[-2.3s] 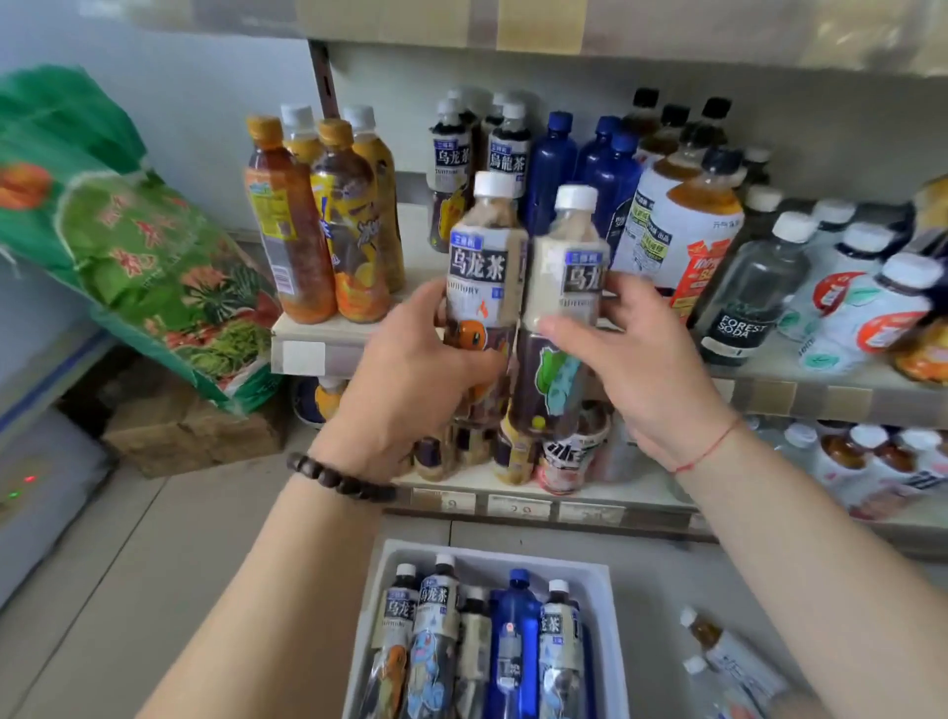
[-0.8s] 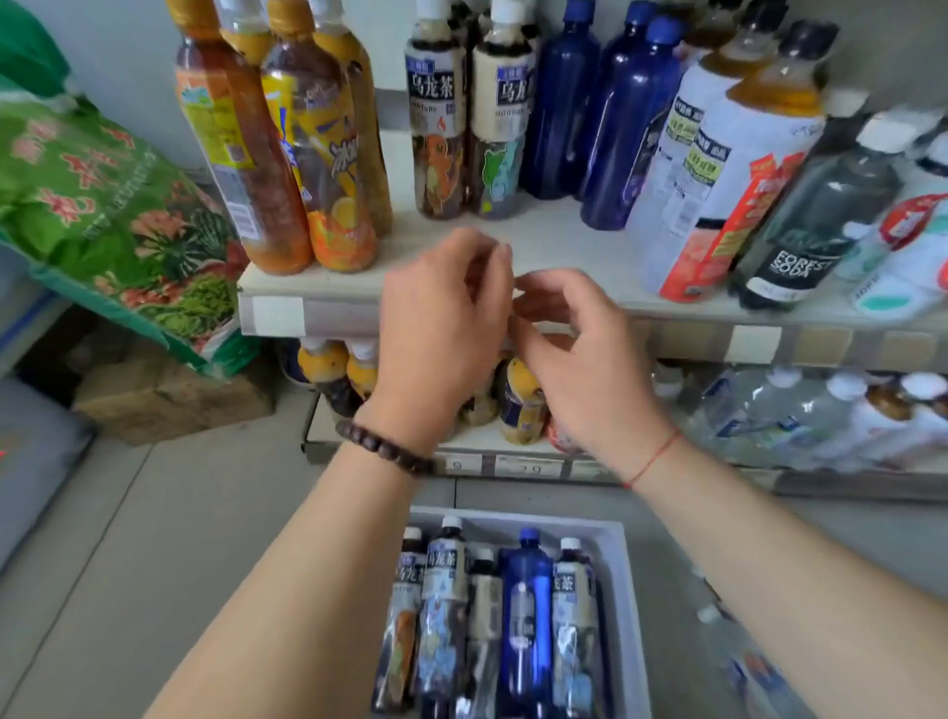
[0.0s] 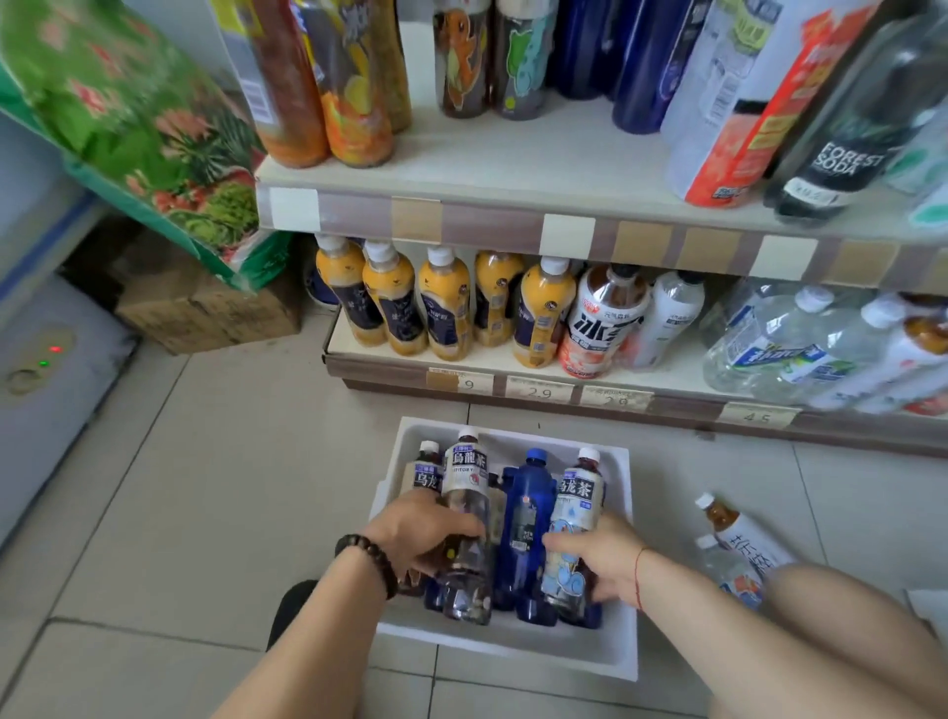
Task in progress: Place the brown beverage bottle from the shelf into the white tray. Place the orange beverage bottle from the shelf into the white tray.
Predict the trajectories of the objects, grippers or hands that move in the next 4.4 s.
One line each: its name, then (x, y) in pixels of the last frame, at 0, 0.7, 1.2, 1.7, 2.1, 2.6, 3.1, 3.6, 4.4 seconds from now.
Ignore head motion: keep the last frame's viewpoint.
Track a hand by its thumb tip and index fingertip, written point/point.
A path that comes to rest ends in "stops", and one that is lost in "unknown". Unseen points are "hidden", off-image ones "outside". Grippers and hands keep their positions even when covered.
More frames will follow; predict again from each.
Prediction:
oolong tea bottle with dark label: (465, 522) outside outside outside outside outside hidden hidden hidden
oolong tea bottle with blue cartoon: (572, 531) (538, 4) outside outside outside outside outside hidden hidden
oolong tea bottle with orange cartoon: (421, 489) (421, 489) (421, 489) (421, 489) (437, 509) (434, 502) outside (449, 15) (431, 21)
oolong tea bottle with dark patterned label: (480, 512) (480, 512) (480, 512) (480, 512) (480, 512) (472, 513) (593, 95) (534, 36) (516, 35)
left hand: (488, 538)/(469, 527) (466, 97)/(426, 49) (460, 76)/(431, 41) (468, 43)/(443, 53) (456, 502)/(430, 493) (426, 522)/(417, 498) (440, 112)/outside (456, 77)/(427, 13) (425, 83)/outside
right hand: (543, 552)/(557, 538) (507, 75)/(540, 21) (510, 86)/(540, 28) (531, 111)/(568, 50) (503, 519)/(504, 506) (464, 525)/(497, 513) (520, 219)/(585, 128) (504, 121)/(562, 30) (475, 140)/(532, 54)

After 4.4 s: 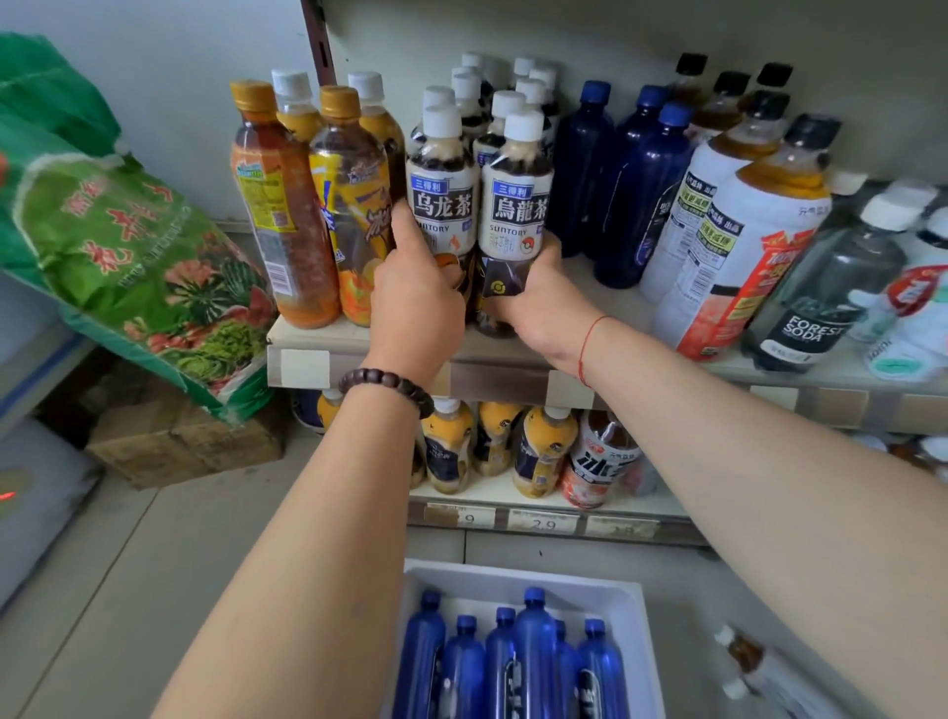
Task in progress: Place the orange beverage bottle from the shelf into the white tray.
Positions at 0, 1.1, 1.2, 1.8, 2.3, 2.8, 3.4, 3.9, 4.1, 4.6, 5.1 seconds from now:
oolong tea bottle with orange cartoon: (440, 215) (431, 232) stops
blue soda bottle: (536, 660) outside (553, 717) (697, 621) (732, 233) (669, 237) (666, 248) (665, 222) (663, 219) (647, 227) (654, 226)
blue soda bottle: (462, 672) outside (469, 702) (522, 662) (691, 192) (610, 223) (609, 221) (594, 188) (587, 186) (586, 177) (595, 177)
left hand: (439, 271)/(397, 200) (440, 663)/(414, 629) (428, 626)/(401, 588) (559, 659)/(529, 624) (635, 289)/(597, 189) (600, 282)/(548, 253) (581, 311)/(583, 300) (576, 282)/(571, 267) (574, 279)/(566, 269) (569, 262)/(565, 241) (589, 271)/(586, 264)
right hand: (481, 310)/(528, 239) (512, 700)/(540, 691) (528, 712)/(550, 692) (654, 658)/(676, 571) (654, 267)/(715, 239) (640, 271)/(719, 198) (688, 243)/(691, 152) (701, 176)/(678, 129) (695, 175)/(673, 127) (690, 195)/(674, 185) (694, 179)/(682, 118)

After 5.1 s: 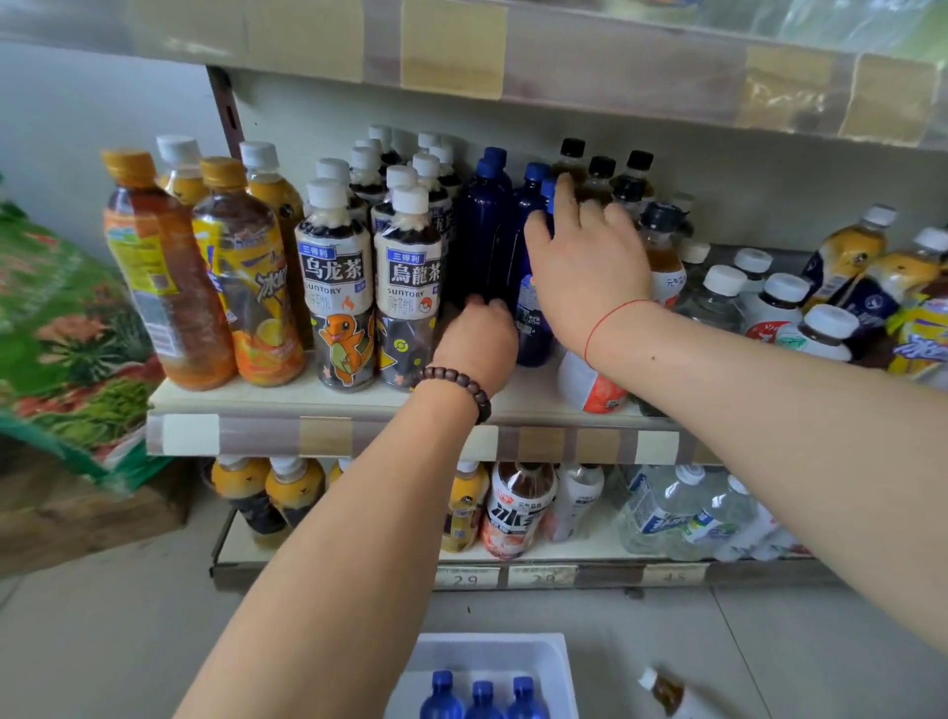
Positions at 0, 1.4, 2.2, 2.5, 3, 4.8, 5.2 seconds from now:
blue soda bottle: (483, 703) (435, 667) (491, 290) (486, 283) (480, 268) (480, 242) (480, 242)
blue soda bottle: (524, 701) outside (536, 327) (546, 311) stops
blue soda bottle: hidden hidden hidden hidden hidden outside (454, 709)
blue soda bottle: (441, 698) (441, 698) hidden hidden hidden hidden (517, 655)
left hand: (488, 327)/(487, 319) outside/(458, 666) (471, 335)/(453, 311) (481, 334)/(459, 323) (470, 335)/(456, 330) outside/(307, 690) outside/(428, 700)
right hand: (563, 250)/(552, 197) outside/(496, 709) (533, 351)/(534, 244) (562, 324)/(587, 232) (557, 320)/(569, 221) unknown

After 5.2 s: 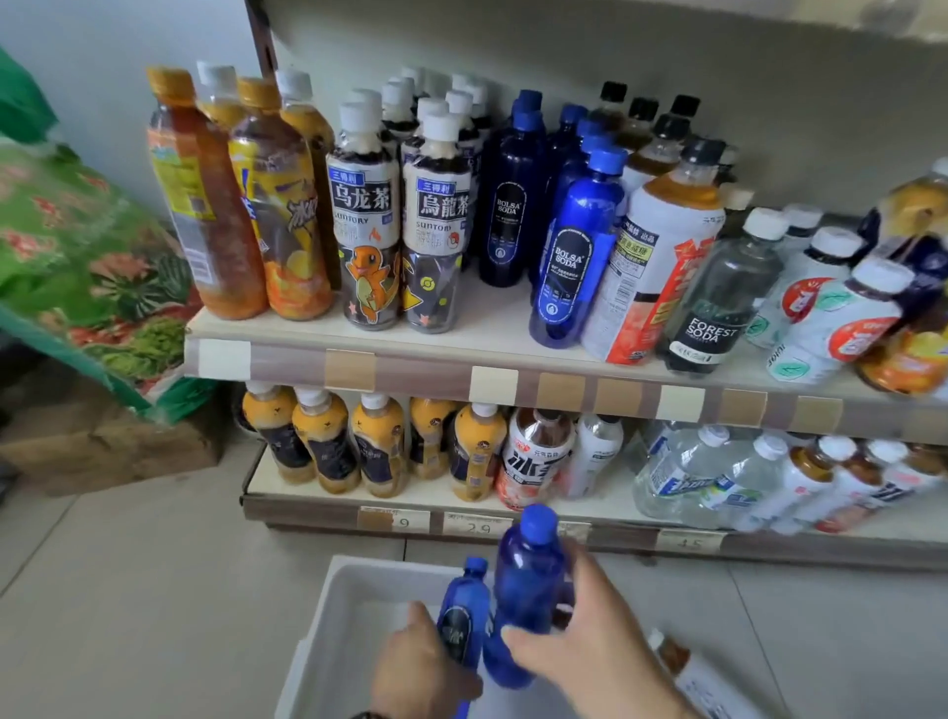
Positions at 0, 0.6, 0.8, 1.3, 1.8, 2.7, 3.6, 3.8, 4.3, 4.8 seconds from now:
blue soda bottle: (461, 630) (521, 220) (511, 206) (512, 205) (513, 195) hidden hidden hidden hidden hidden
blue soda bottle: (524, 596) (646, 361) (649, 396) (629, 389) (551, 292) (507, 245) (507, 243) (508, 242) (503, 253) (503, 253)
left hand: (483, 679)/(437, 629) (528, 273)/(493, 233) (503, 254)/(484, 234) (494, 279)/(483, 269) (462, 331)/(492, 295) (514, 327)/(470, 289) (518, 310)/(474, 297) (522, 316)/(480, 304) (380, 280)/(324, 272) (379, 286)/(344, 286)
right hand: (504, 684)/(515, 555) (593, 427)/(686, 269) (608, 468)/(685, 326) (592, 457)/(665, 321) (532, 336)/(590, 151) (478, 215)/(513, 149) (577, 178)/(585, 161) (575, 179)/(582, 151) (402, 121)/(403, 88) (421, 141)/(417, 118)

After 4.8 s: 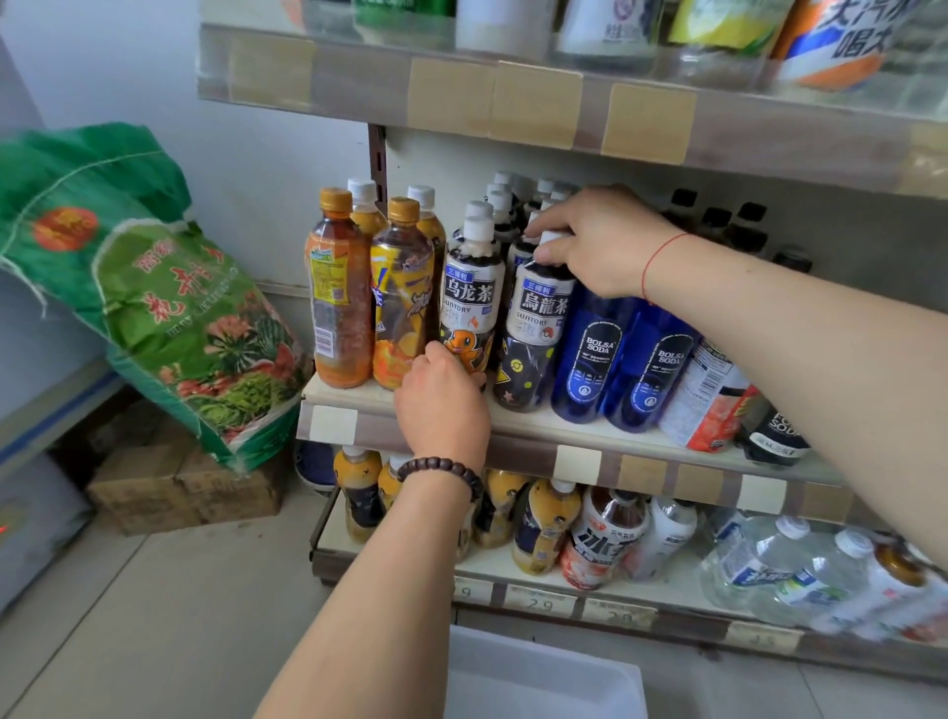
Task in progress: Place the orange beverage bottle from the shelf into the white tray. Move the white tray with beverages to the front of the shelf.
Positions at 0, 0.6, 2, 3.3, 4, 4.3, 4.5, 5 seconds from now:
large tea bottle with orange-white label: (711, 393) (711, 393) (738, 349) stops
clear Forest Soda bottle: (776, 430) (776, 430) (776, 430) (776, 430) (794, 387) (791, 383) (793, 386) (798, 389)
clear Forest Soda bottle: hidden hidden hidden hidden (851, 265) (851, 265) (823, 290) (804, 287)
left hand: (478, 365)/(446, 364) (483, 370)/(447, 367) (732, 436)/(686, 427) (766, 431)/(705, 396) (831, 438)/(768, 429) (827, 432)/(771, 428) (830, 433)/(771, 431) (831, 435)/(775, 435)
right hand: (536, 250)/(529, 228) (528, 247)/(526, 240) (768, 269)/(756, 264) (854, 240)/(831, 254) (804, 264)/(808, 285) (788, 273)/(772, 299) (836, 256)/(814, 265) (743, 254)/(748, 233)

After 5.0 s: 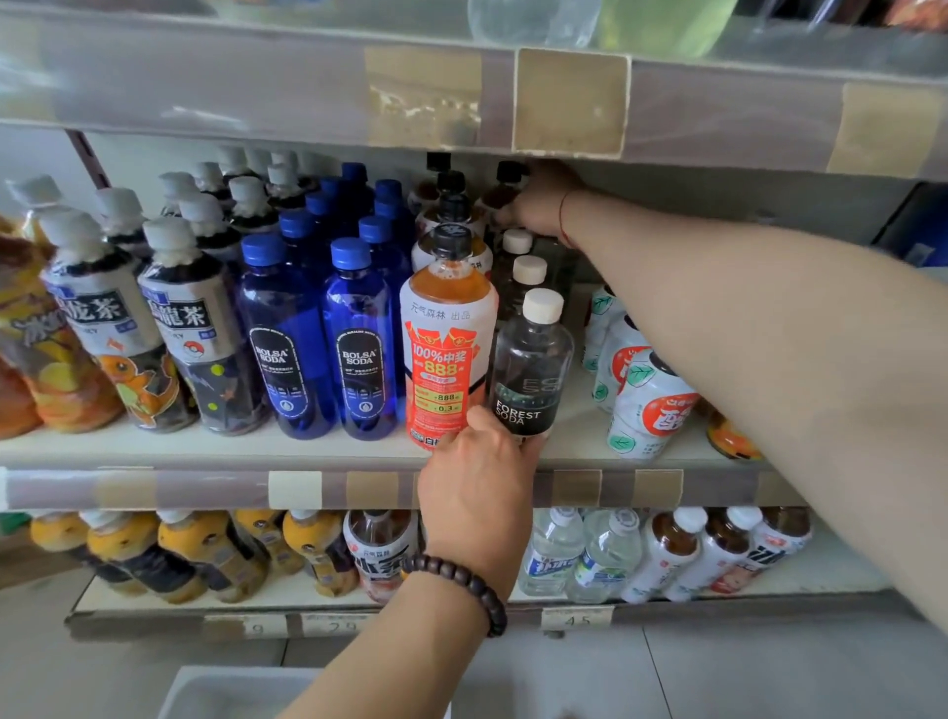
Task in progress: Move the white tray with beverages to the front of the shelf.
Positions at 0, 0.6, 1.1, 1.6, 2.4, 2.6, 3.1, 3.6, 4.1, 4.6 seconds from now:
clear Forest Soda bottle: (554, 252) (550, 255) (561, 258) (534, 242) (528, 237) (527, 235) (523, 232) (514, 224) stops
left hand: (547, 421)/(492, 429) (545, 459)/(500, 452) (544, 424)/(492, 431) (541, 425)/(491, 434) (539, 425)/(492, 432) (538, 426)/(490, 428) (561, 424)/(501, 434) (559, 423)/(500, 430) (550, 430)/(497, 430) (549, 425)/(495, 429)
right hand: (490, 221)/(502, 195) (479, 216)/(494, 191) (556, 234)/(564, 233) (522, 242)/(518, 221) (480, 224)/(486, 261) (500, 228)/(503, 259) (510, 259)/(507, 276) (512, 257)/(511, 266) (535, 264)/(518, 284) (573, 280)/(565, 285)

